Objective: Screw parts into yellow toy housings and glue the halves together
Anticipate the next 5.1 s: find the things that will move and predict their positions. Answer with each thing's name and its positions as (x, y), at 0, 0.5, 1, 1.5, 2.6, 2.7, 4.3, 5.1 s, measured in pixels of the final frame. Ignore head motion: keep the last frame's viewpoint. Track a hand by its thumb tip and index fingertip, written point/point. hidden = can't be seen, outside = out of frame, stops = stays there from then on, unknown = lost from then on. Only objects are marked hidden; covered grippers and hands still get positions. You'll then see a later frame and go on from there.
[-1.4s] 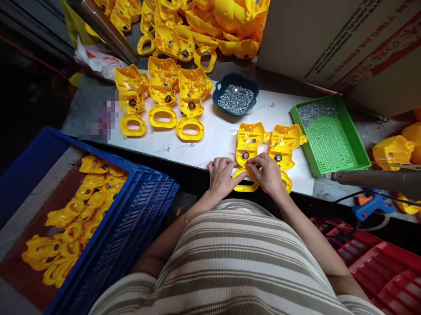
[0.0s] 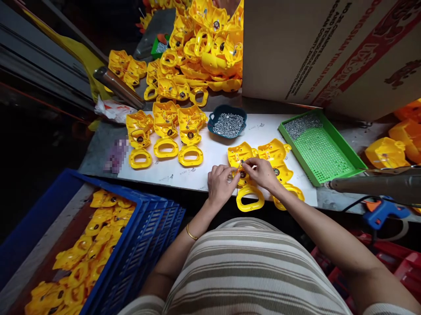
grey electric screwdriver: (378, 186) (378, 186) (378, 186) (378, 186) (378, 186) (392, 187) outside (305, 138)
left hand: (238, 174)/(236, 170) (242, 177)/(240, 164) (246, 162)/(248, 156) (245, 163)/(246, 159) (243, 160)/(241, 158) (244, 160)/(241, 158) (245, 160)/(244, 159) (244, 164)/(245, 163)
right hand: (243, 165)/(242, 169) (251, 158)/(252, 161) (250, 158)/(250, 162) (254, 163)/(252, 162) (384, 206)/outside (355, 189)/(378, 176) (379, 157)/(376, 154) (260, 148)/(261, 136)

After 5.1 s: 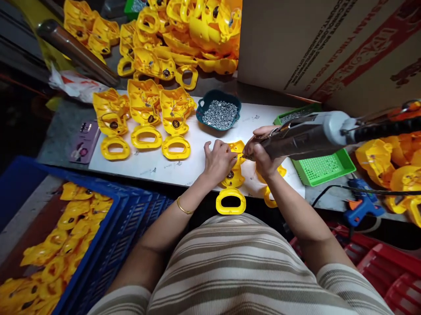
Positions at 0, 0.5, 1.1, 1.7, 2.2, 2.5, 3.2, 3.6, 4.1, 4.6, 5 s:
grey electric screwdriver: (303, 137) (292, 133) (276, 132) (332, 140) (304, 152) (310, 160) (313, 148) (290, 154) (299, 158) (333, 203) (380, 200)
thin black power cord: (349, 187) (349, 187) (349, 187) (349, 187) (349, 187) (349, 187) outside (369, 225) (368, 228) hidden hidden
left hand: (235, 159)/(235, 158) (235, 158)/(235, 158) (234, 157)/(236, 155) (238, 158)/(238, 153) (345, 203)/(337, 181) (359, 217)/(347, 200) (375, 201)/(348, 189) (339, 200)/(328, 188) (343, 204)/(329, 193) (339, 223)/(333, 205) (264, 162)/(259, 155)
right hand: (253, 146)/(255, 132) (247, 143)/(250, 132) (237, 144)/(238, 144) (303, 151)/(302, 137) (298, 183)/(326, 160) (322, 198)/(364, 172) (373, 265)/(341, 232) (300, 222)/(302, 238) (284, 239)/(282, 250) (313, 214)/(313, 188) (347, 188)/(353, 171)

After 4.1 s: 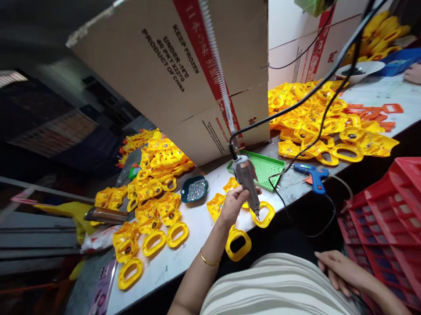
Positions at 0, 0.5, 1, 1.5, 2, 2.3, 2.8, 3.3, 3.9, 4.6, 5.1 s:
yellow toy housing half with loop handle: (225, 220) (225, 220) (225, 219) (221, 209) stops
grey electric screwdriver: (247, 182) (275, 190) (282, 166) (268, 153) (264, 170) (264, 168) (270, 159) (269, 158) (280, 152) (272, 153) (261, 157)
left hand: (248, 190)/(258, 189) (271, 201)/(264, 194) (237, 199)/(233, 197) (238, 191)/(238, 191) (239, 192)/(240, 191) (239, 191)/(239, 193) (241, 190)/(241, 192) (243, 190)/(242, 191) stops
right hand: (314, 257)/(326, 274) (260, 207)/(256, 193) (263, 181)/(262, 171) (252, 169)/(251, 160) (246, 184)/(245, 178) (248, 183)/(247, 175) (254, 171)/(254, 165) (255, 169)/(256, 164) (261, 163)/(263, 159) (256, 164)/(258, 161) (250, 164)/(253, 171)

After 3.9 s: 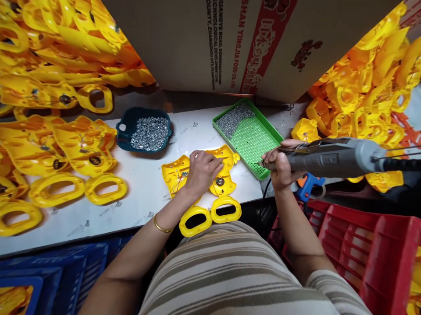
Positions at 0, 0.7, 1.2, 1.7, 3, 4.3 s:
yellow toy housing half with loop handle: (223, 180) (222, 180) (222, 181) (223, 181) (220, 183) (218, 187)
grey electric screwdriver: (329, 158) (312, 150) (312, 166) (291, 152) hidden (314, 202)
left hand: (222, 165)/(223, 161) (222, 165)/(222, 162) (224, 165)/(224, 162) (226, 165)/(225, 163) (221, 169)/(220, 165) (159, 137)/(158, 137)
right hand: (280, 155)/(283, 146) (269, 151)/(272, 144) (274, 166)/(264, 169) (243, 156)/(245, 143) unknown

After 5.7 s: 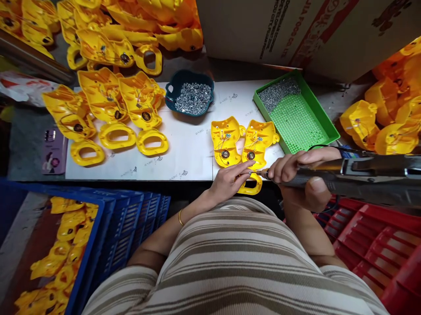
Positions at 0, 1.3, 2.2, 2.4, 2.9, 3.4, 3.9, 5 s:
grey electric screwdriver: (359, 179) (359, 161) (325, 155) (354, 162) (344, 172) (360, 174) (373, 173) (356, 165)
left hand: (249, 175)/(254, 163) (251, 176)/(250, 161) (254, 179)/(252, 164) (261, 181)/(257, 164) (196, 103)/(196, 100) (198, 101)/(201, 97) (253, 175)/(254, 164) (253, 180)/(250, 176)
right hand: (311, 182)/(308, 164) (292, 159)/(294, 146) (273, 163)/(273, 147) (303, 169)/(302, 148) (319, 175)/(320, 156) (312, 174)/(313, 156) (329, 184)/(320, 161) (315, 171)/(304, 155)

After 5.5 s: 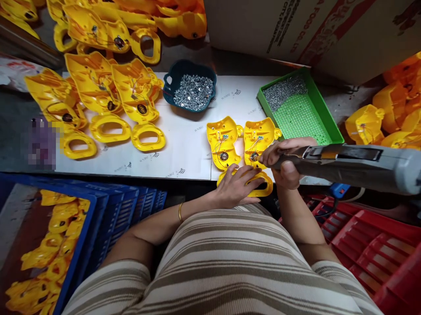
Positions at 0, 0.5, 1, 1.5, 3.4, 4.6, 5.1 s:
yellow toy housing half with loop handle: (256, 155) (255, 154) (256, 156) (245, 157) stops
grey electric screwdriver: (352, 166) (333, 161) (341, 166) (350, 172) (262, 129) (318, 177) (297, 174)
left hand: (260, 200)/(262, 180) (256, 198)/(260, 186) (258, 196)/(257, 191) (201, 103)/(201, 99) (213, 157)/(206, 140) (235, 173)/(234, 172) (236, 176)/(235, 173)
right hand: (282, 165)/(282, 149) (268, 162)/(266, 151) unknown

